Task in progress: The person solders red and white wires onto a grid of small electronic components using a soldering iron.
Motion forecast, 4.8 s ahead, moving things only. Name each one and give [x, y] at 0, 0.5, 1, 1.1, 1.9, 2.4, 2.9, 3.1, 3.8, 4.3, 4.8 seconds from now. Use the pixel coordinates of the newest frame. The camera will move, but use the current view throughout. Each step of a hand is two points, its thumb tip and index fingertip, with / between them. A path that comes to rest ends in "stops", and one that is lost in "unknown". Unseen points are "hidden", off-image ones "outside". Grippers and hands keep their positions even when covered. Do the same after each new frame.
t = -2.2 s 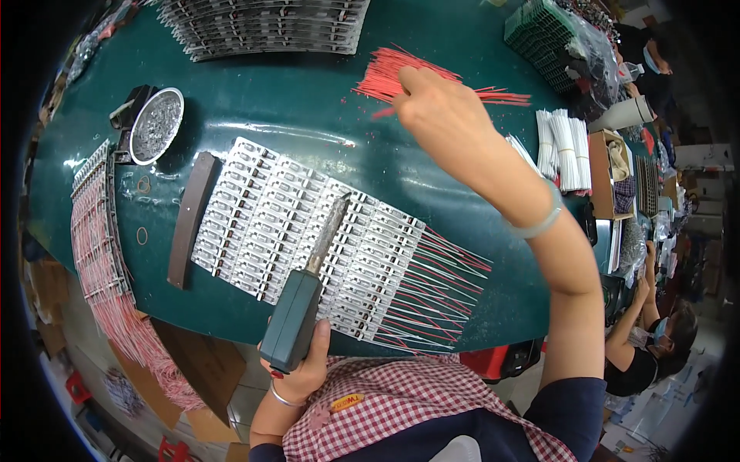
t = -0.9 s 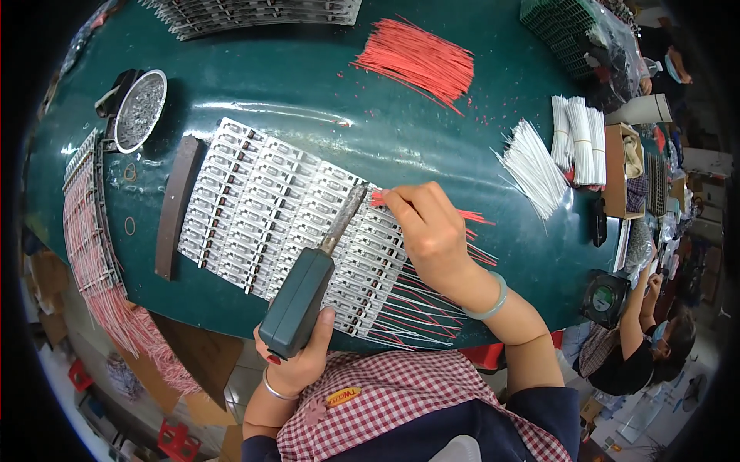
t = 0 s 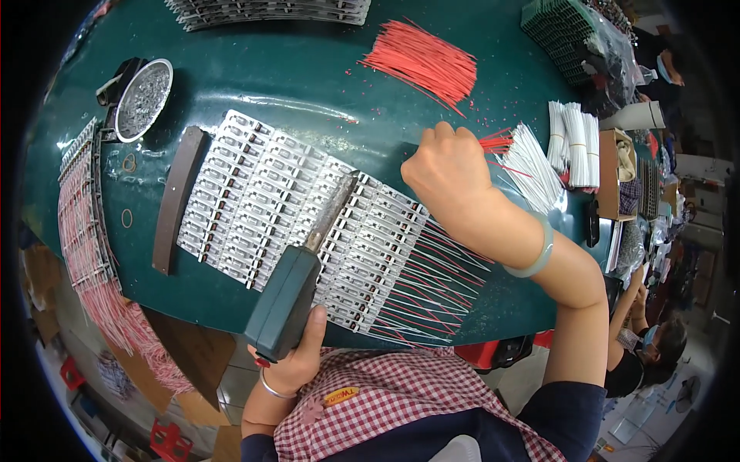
dark green soldering gun: [295, 275] [301, 277] [317, 273] [319, 273] [308, 282] [314, 284] [312, 286] [308, 289] [313, 293] [306, 297] [300, 304]
small bunch of red wires: [474, 147] [429, 205] [431, 209] [431, 209] [430, 211] [430, 215] [428, 216] [428, 216] [424, 225] [424, 225] [421, 232]
left hand: [317, 312]/[300, 290] [324, 314]/[306, 287] [334, 308]/[322, 292] [335, 308]/[323, 293] [325, 314]/[311, 295] [329, 317]/[319, 304] [328, 320]/[318, 307] [325, 321]/[311, 302] [325, 325]/[314, 312] [323, 327]/[312, 312] [320, 332]/[306, 314]
right hand: [434, 174]/[435, 173] [404, 216]/[395, 190] [404, 219]/[393, 190] [404, 220]/[392, 191] [404, 225]/[396, 194] [399, 231]/[391, 200] [397, 231]/[389, 200] [397, 232]/[389, 201] [394, 239]/[386, 209] [393, 239]/[386, 210] [391, 249]/[385, 217]

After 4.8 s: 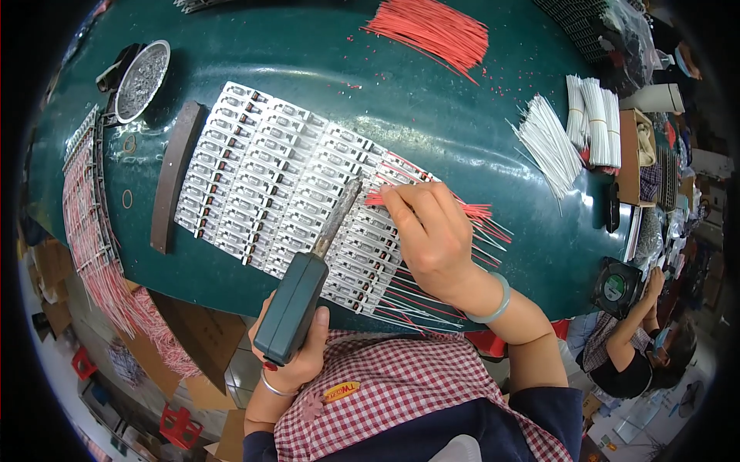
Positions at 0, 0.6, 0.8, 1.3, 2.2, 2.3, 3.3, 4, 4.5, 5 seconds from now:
dark green soldering gun: [301, 281] [314, 277] [310, 279] [300, 287] [300, 289] [300, 289] [312, 291] [300, 298] [310, 296] [298, 303]
small bunch of red wires: [430, 204] [430, 205] [430, 205] [425, 210] [426, 210] [426, 210] [422, 218] stops
left hand: [321, 310]/[307, 291] [324, 312]/[314, 296] [323, 312]/[312, 299] [320, 315]/[305, 298] [319, 320]/[308, 306] [319, 319]/[307, 305] [323, 322]/[313, 310] [317, 326]/[305, 312] [321, 326]/[310, 312] [317, 328]/[305, 314]
right hand: [397, 223]/[391, 188] [394, 222]/[388, 189] [394, 220]/[388, 188] [397, 226]/[382, 196] [396, 227]/[382, 197] [396, 227]/[382, 197] [394, 234]/[381, 205] [389, 239]/[381, 209] stops

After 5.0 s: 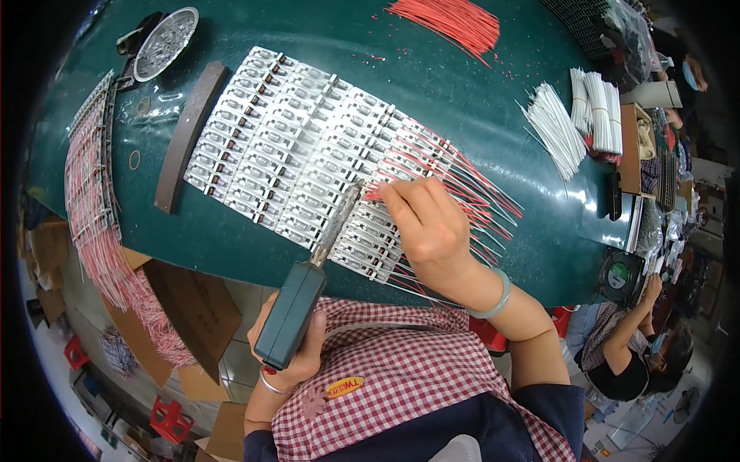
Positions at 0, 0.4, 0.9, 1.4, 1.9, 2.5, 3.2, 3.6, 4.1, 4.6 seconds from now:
right hand: [395, 217]/[389, 186] [395, 225]/[383, 195] [390, 223]/[385, 194] [394, 218]/[386, 191] [393, 218]/[385, 190] [396, 223]/[382, 195] stops

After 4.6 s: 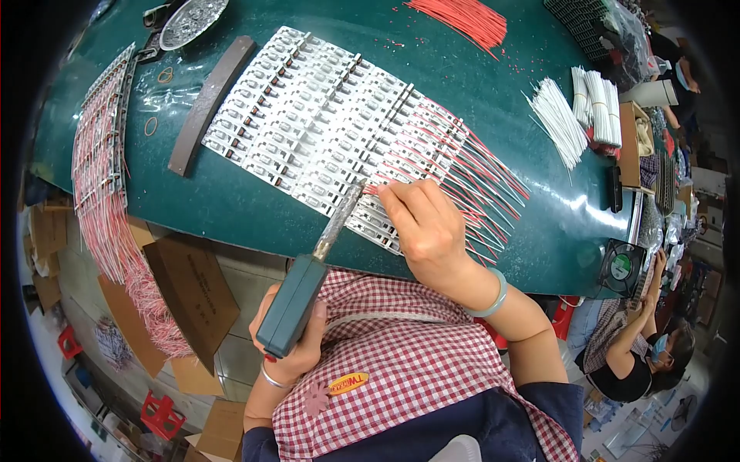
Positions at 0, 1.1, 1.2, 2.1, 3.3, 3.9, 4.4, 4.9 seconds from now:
dark green soldering gun: [301, 281] [307, 282] [298, 284] [305, 286] [294, 288] [298, 292] [300, 292] [270, 285]
small bunch of red wires: [425, 198] [422, 203] [422, 203] [416, 211] [416, 210] [409, 219] [409, 220] [421, 170]
left hand: [318, 307]/[308, 294] [319, 308]/[310, 296] [316, 310]/[307, 296] [316, 313]/[307, 299] [314, 311]/[303, 298] [313, 316]/[301, 303] [314, 316]/[304, 304] [293, 310]/[273, 289]

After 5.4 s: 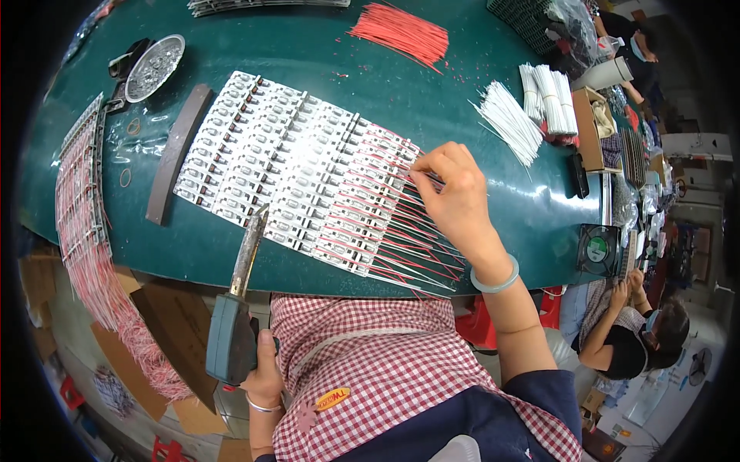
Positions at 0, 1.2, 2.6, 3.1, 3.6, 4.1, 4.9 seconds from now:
dark green soldering gun: [232, 310] [226, 306] [200, 275] [200, 258] [198, 251] [205, 249] [260, 201]
small bunch of red wires: hidden hidden hidden [399, 55] [411, 44] [403, 77] [382, 137]
left hand: [260, 332]/[237, 313] [255, 328]/[232, 310] [231, 301]/[203, 278] [230, 286]/[201, 263] [228, 277]/[204, 253] [236, 283]/[203, 249] [277, 240]/[255, 207]
right hand: [416, 174]/[416, 168] [413, 180]/[415, 180] [423, 67]/[422, 61] [383, 63]/[379, 46] [395, 50]/[383, 40] [390, 111]/[388, 105] [353, 155]/[341, 124]

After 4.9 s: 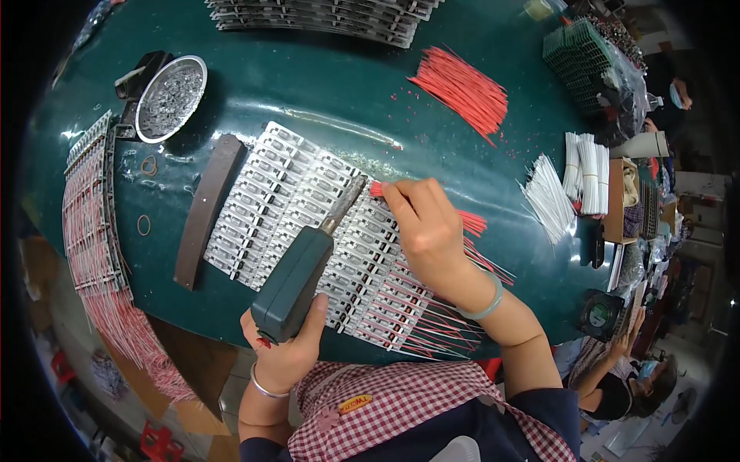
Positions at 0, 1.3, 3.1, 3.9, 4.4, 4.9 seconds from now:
dark green soldering gun: [303, 261] [291, 269] [299, 281] [283, 291] [297, 291] [287, 297]
small bunch of red wires: [430, 204] [429, 205] [421, 216] [420, 218] [415, 226] hidden
left hand: [321, 300]/[299, 268] [308, 310]/[284, 278] [313, 314]/[298, 294] [304, 324]/[283, 300] [310, 321]/[299, 308] [306, 329]/[292, 313]
right hand: [397, 215]/[389, 184] [398, 217]/[394, 188] [385, 229]/[379, 200] [388, 230]/[377, 203] [379, 238]/[371, 210] unknown

